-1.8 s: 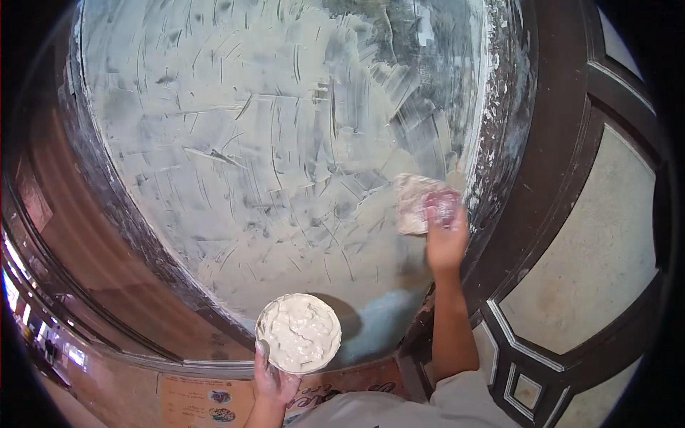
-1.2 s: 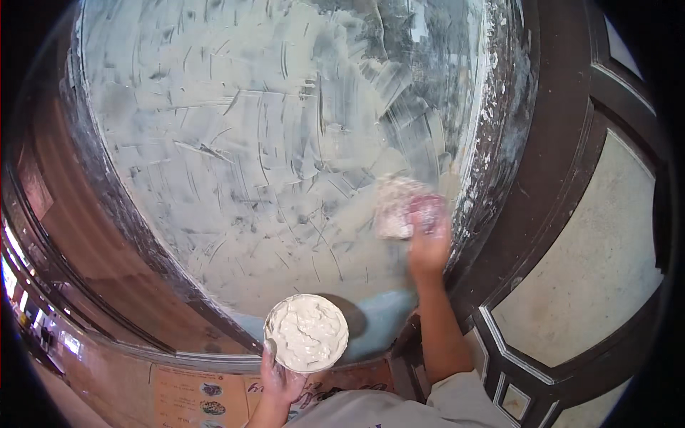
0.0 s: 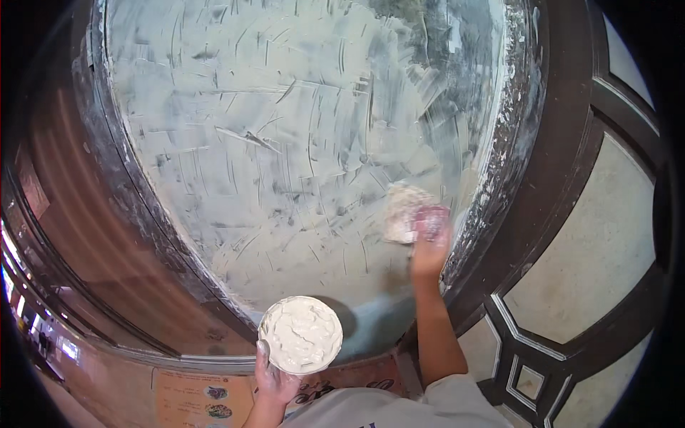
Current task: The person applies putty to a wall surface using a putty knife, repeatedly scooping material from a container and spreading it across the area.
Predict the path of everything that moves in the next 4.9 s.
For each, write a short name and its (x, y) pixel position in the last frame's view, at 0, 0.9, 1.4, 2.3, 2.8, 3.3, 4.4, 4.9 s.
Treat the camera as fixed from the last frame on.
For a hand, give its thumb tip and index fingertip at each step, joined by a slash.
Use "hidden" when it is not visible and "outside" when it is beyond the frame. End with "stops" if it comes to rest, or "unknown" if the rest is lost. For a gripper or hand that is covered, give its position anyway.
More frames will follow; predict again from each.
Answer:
round tub of putty: (300, 335) (306, 334) (305, 335) (295, 342) (283, 342) (259, 328) (204, 322) (205, 328)
red plastic putty scraper: (414, 215) (403, 232) (379, 241) (388, 224) (421, 212) (327, 284) (239, 306) (214, 286)
left hand: (258, 342)/(286, 322) (263, 341)/(291, 321) (262, 343)/(288, 324) (253, 348)/(282, 327) (243, 351)/(269, 329) (220, 344)/(241, 318) (200, 368)/(199, 331) (171, 349)/(190, 318)
right hand: (403, 233)/(412, 225) (405, 243)/(412, 239) (402, 237)/(408, 229) (400, 227)/(402, 222) (421, 222)/(427, 214) (344, 285)/(342, 275) (265, 336)/(243, 324) (243, 309)/(224, 304)

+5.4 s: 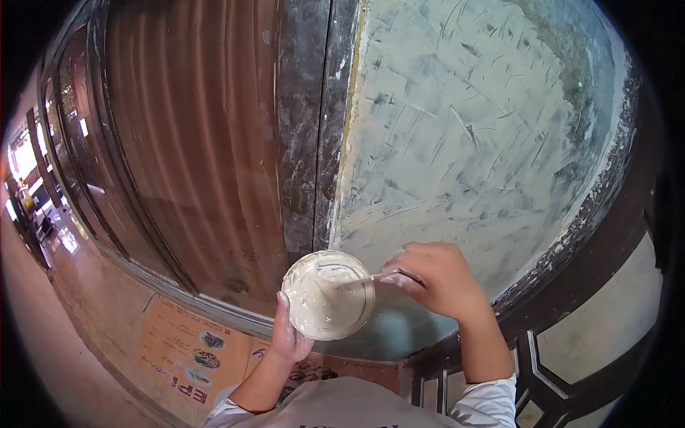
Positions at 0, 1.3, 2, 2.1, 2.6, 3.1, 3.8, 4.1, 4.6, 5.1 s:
round tub of putty: hidden (339, 303) (322, 307) (317, 309) (306, 332) (287, 322) (289, 310) stops
red plastic putty scraper: (372, 279) (393, 289) (404, 317) (400, 313) (365, 273) (377, 246) (419, 223) (443, 216) (392, 223) (405, 176)
right hand: (395, 284)/(386, 269) (403, 291)/(412, 283) (415, 323)/(423, 310) (411, 319)/(419, 309) (381, 280)/(386, 273) (391, 256)/(391, 251) (415, 240)/(420, 237) (435, 227)/(440, 222) (414, 232)/(421, 223) (413, 193)/(419, 186)

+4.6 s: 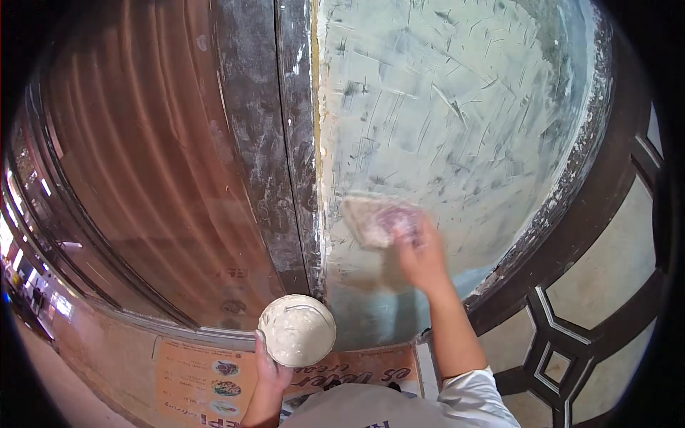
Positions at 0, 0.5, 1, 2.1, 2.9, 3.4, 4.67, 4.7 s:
round tub of putty: (296, 331) (298, 331) (299, 330) (302, 326) (347, 299) (380, 294) (425, 287) (425, 286)
red plastic putty scraper: (383, 220) (389, 168) (356, 197) (445, 170) (414, 263) (421, 270) (465, 260) (466, 259)
left hand: (254, 329)/(278, 314) (254, 331)/(279, 315) (255, 331)/(278, 314) (255, 324)/(282, 308) (293, 304)/(320, 279) (337, 301)/(355, 279) (393, 296)/(405, 274) (394, 297)/(405, 274)
right hand: (409, 225)/(414, 212) (402, 186)/(407, 177) (390, 188)/(393, 173) (467, 178)/(466, 177) (432, 274)/(431, 266) (438, 283)/(436, 274) (475, 250)/(464, 234) (475, 250)/(464, 235)

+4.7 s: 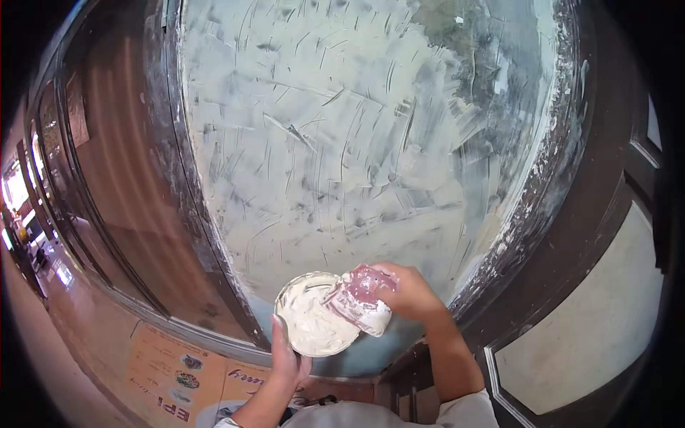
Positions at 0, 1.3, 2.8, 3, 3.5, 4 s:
round tub of putty: (316, 315) (277, 311) (288, 332) (293, 334) (298, 333) (283, 329)
red plastic putty scraper: (361, 297) (369, 298) (455, 135) (437, 153) (453, 128) (367, 148)
left hand: (272, 313)/(301, 299) (231, 304)/(263, 292) (244, 320)/(274, 312) (249, 323)/(279, 314) (254, 323)/(283, 313) (240, 318)/(268, 310)
right hand: (372, 290)/(368, 271) (365, 306)/(386, 295) (465, 133)/(487, 125) (458, 139)/(479, 129) (448, 134)/(470, 131) (377, 151)/(401, 132)

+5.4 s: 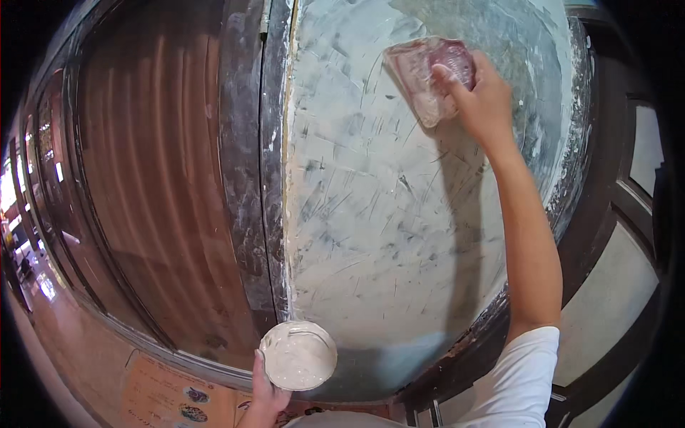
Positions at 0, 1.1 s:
round tub of putty: (298, 355) (279, 355)
red plastic putty scraper: (429, 77) (366, 41)
left hand: (255, 349)/(281, 338) (239, 348)/(264, 337)
right hand: (428, 79)/(446, 69) (385, 16)/(408, 10)

